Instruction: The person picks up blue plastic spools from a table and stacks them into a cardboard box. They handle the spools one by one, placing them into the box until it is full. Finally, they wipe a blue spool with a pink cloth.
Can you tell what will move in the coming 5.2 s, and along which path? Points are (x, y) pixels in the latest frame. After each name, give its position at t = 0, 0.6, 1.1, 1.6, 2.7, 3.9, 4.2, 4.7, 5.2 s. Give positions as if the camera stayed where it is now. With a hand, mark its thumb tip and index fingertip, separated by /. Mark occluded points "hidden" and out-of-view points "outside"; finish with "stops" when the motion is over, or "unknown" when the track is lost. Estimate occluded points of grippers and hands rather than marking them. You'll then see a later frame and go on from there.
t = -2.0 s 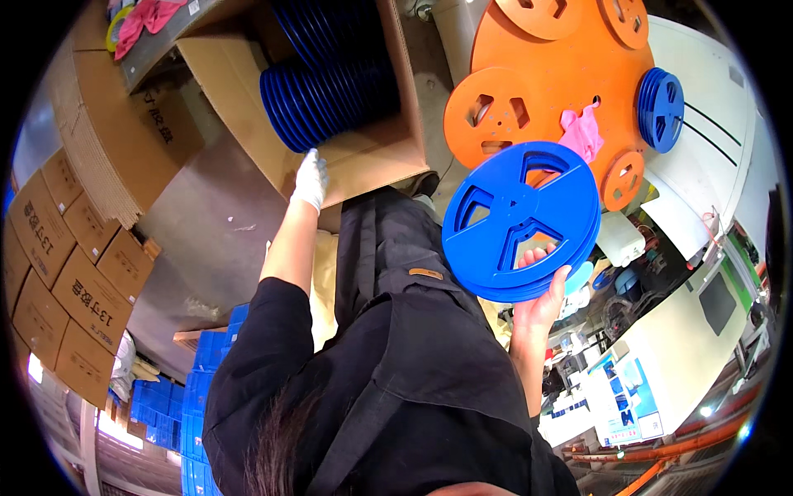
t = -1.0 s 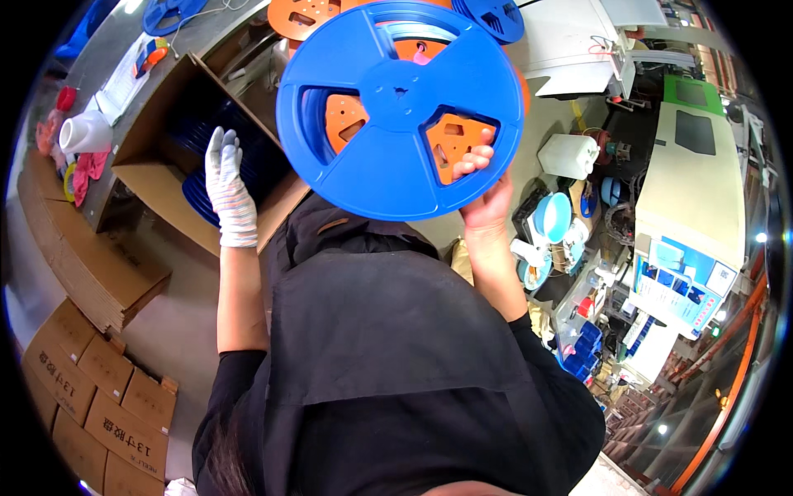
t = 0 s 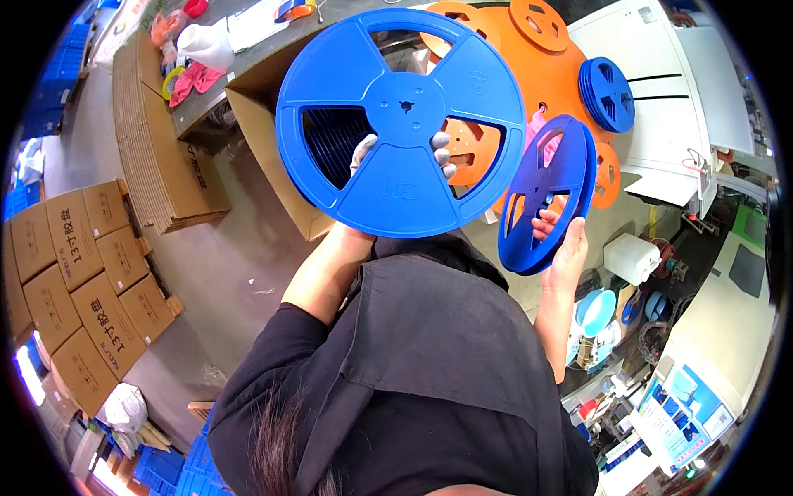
large blue plastic spool: (403, 118) (393, 109) (315, 112) (327, 126) (422, 136) (287, 166) (282, 127) (297, 128) hidden
large blue plastic spool: (546, 195) (545, 169) (543, 154) (537, 147) (430, 124) (298, 156) (292, 119) (309, 123) hidden
left hand: (375, 134)/(436, 126) (352, 122)/(417, 108) (294, 144)/(348, 105) (326, 152)/(372, 131) (419, 169)/(458, 148) (299, 159)/(304, 154) (291, 123)/(293, 121) (295, 123)/(306, 128) (325, 231)/(337, 234)
right hand: (585, 217)/(560, 202) (613, 238)/(599, 215) (613, 239)/(600, 215) (607, 230)/(604, 207) (375, 265)/(379, 187) (490, 194)/(480, 188) (473, 194)/(464, 190) (460, 190)/(455, 189) (422, 180)/(415, 179)

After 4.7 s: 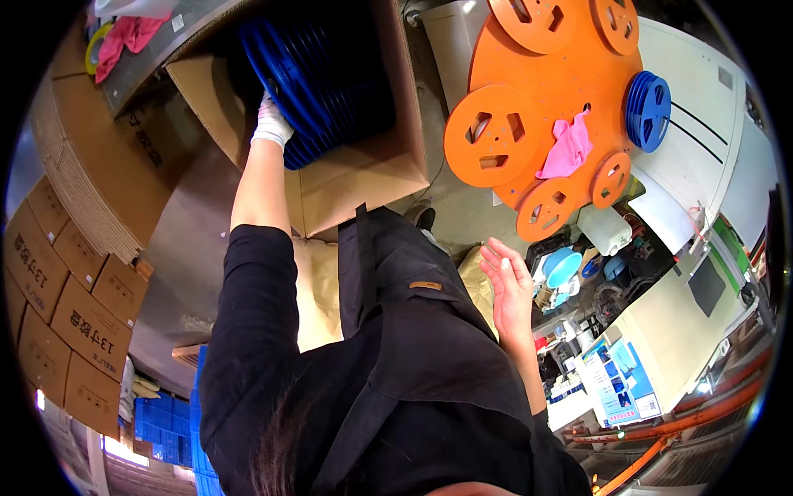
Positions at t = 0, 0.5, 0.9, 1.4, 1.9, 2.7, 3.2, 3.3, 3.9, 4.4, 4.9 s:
stack of large blue plastic spools: (648, 112) (648, 112) (648, 112) (648, 112) (645, 113) (623, 189) (580, 231) (577, 234) (585, 268) (582, 307) (567, 267)
large blue plastic spool: hidden hidden hidden hidden hidden hidden hidden hidden hidden (477, 276) (428, 278)
left hand: (275, 81)/(289, 80) (311, 200)/(323, 200) (273, 84)/(275, 83) (351, 184)/(345, 184) (331, 224)/(321, 218) (346, 152)/(341, 138) (311, 168)/(314, 134) (339, 179)/(341, 139) (507, 264)/(504, 210) (485, 328)/(521, 245) (389, 326)/(483, 247)
right hand: (505, 258)/(496, 244) (472, 251)/(460, 237) (485, 240)/(477, 227) (569, 134)/(576, 135) (605, 121)/(618, 113) (633, 262)/(632, 245) (610, 302)/(611, 283) (608, 306)/(610, 286) (600, 321)/(599, 293) (586, 333)/(580, 293) (591, 289)/(579, 263)

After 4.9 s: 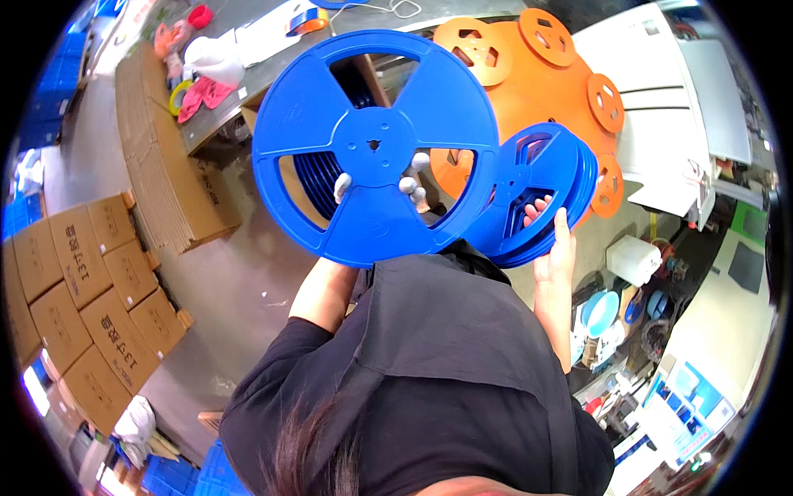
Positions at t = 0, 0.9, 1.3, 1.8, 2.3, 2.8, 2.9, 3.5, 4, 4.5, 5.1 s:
stack of large blue plastic spools: (530, 195) (548, 160) (545, 159) (525, 125) (537, 208) (534, 223) (535, 224) (544, 176) (543, 171) (481, 131) (540, 204)
large blue plastic spool: (374, 148) (299, 126) (311, 125) (470, 127) (376, 139) (388, 147) (390, 147) (318, 142) (331, 140) (396, 131) (386, 149)
left hand: (351, 172)/(413, 141) (282, 160)/(321, 110) (306, 145)/(341, 114) (478, 170)/(467, 136) (361, 166)/(413, 138) (363, 165)/(418, 138) (371, 164)/(421, 140) (292, 180)/(336, 125) (355, 159)/(372, 128) (453, 170)/(466, 150) (372, 173)/(408, 153)
right hand: (564, 208)/(548, 198) (613, 244)/(607, 225) (615, 238)/(610, 222) (522, 216)/(507, 170) (577, 204)/(557, 197) (579, 228)/(562, 220) (580, 231)/(562, 219) (595, 260)/(588, 243) (604, 256)/(592, 235) (478, 232)/(478, 180) (599, 238)/(577, 217)

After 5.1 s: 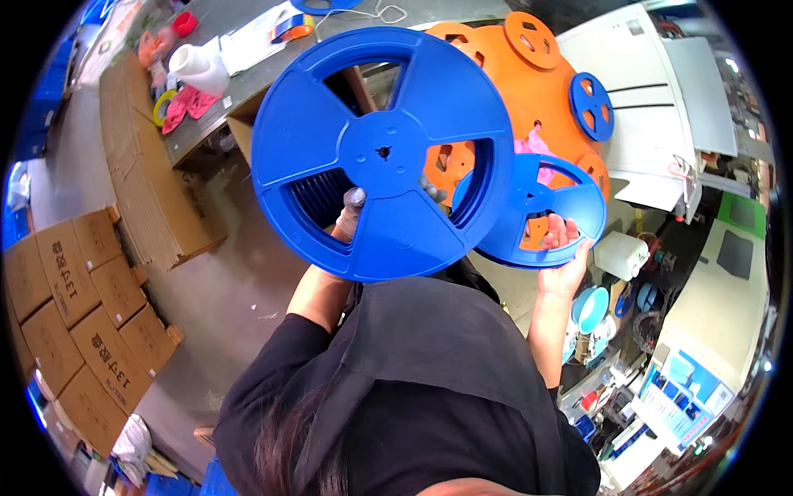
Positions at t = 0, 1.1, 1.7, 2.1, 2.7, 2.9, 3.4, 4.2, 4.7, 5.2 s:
stack of large blue plastic spools: (533, 208) (560, 178) (420, 119) (401, 148) (372, 164) (358, 176) (303, 211) (287, 168) (292, 142) (292, 142)
large blue plastic spool: (382, 159) (321, 154) (417, 130) (404, 156) (364, 174) (349, 184) (273, 214) (263, 164) hidden hidden
left hand: (369, 184)/(404, 162) (314, 174)/(344, 149) (413, 165)/(439, 157) (383, 181)/(418, 167) (369, 189)/(400, 166) (364, 195)/(387, 174) (296, 213)/(310, 205) (276, 165)/(282, 160) (354, 258)/(347, 257) (345, 261)/(341, 259)
right hand: (591, 239)/(569, 219) (621, 272)/(602, 264) (354, 262)/(372, 201) (385, 272)/(389, 206) (393, 236)/(401, 172) (379, 233)/(392, 179) (320, 215)/(327, 205) (310, 162)/(313, 164) (404, 217)/(405, 218) (370, 229)/(368, 226)

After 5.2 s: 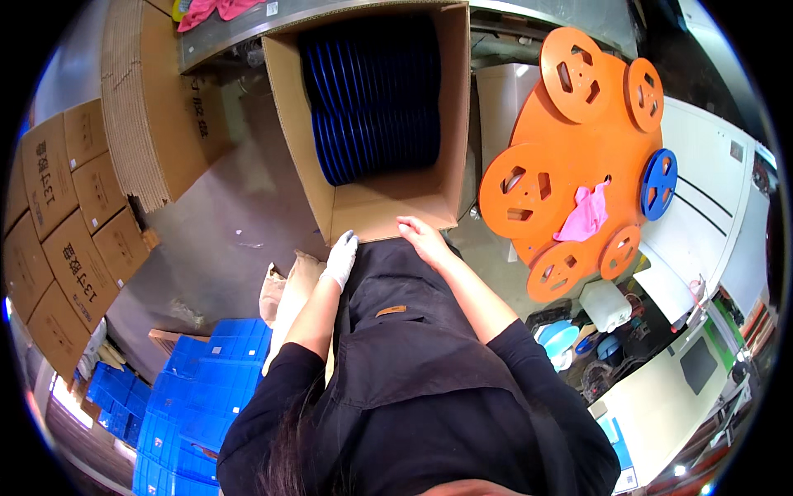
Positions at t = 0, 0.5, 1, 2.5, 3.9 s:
left hand: (357, 238)/(352, 231) (368, 238)/(357, 222) (372, 240)/(362, 224) (359, 238)/(353, 224) (562, 293)/(563, 287)
right hand: (400, 225)/(398, 217) (353, 110)/(354, 97) (342, 74)/(344, 46) (436, 251)/(438, 237) (452, 357)/(450, 353)

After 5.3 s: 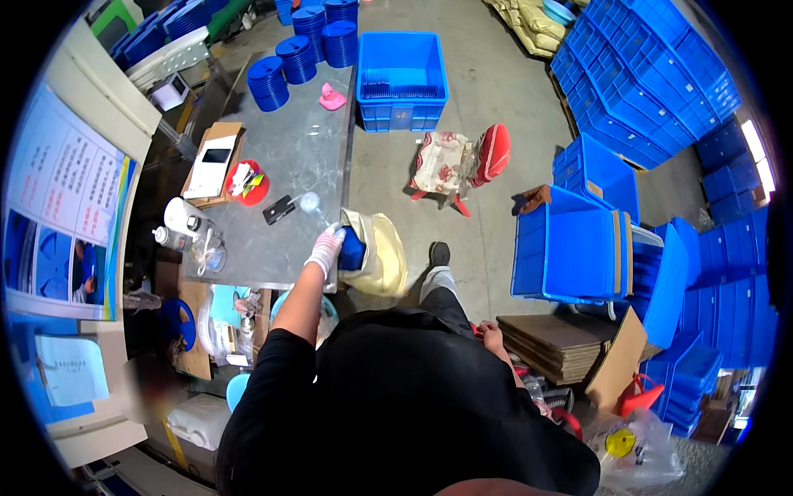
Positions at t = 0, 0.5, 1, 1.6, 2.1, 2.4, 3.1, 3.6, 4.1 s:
stack of small blue reels: hidden (204, 7) (204, 7) (196, 21) outside outside outside outside (353, 47)
stack of small blue reels: hidden outside outside outside outside outside outside outside (359, 65)
left hand: (340, 233)/(339, 226) (360, 266)/(357, 269) (292, 117)/(288, 117) (165, 37)/(171, 42) outside outside/(179, 1) (192, 0)/(196, 1) outside (332, 58)/(331, 61)
right hand: (476, 323)/(476, 321) (533, 179)/(532, 180) (387, 79)/(388, 83) outside/(204, 14) outside outside outside outside (364, 46)/(358, 54)

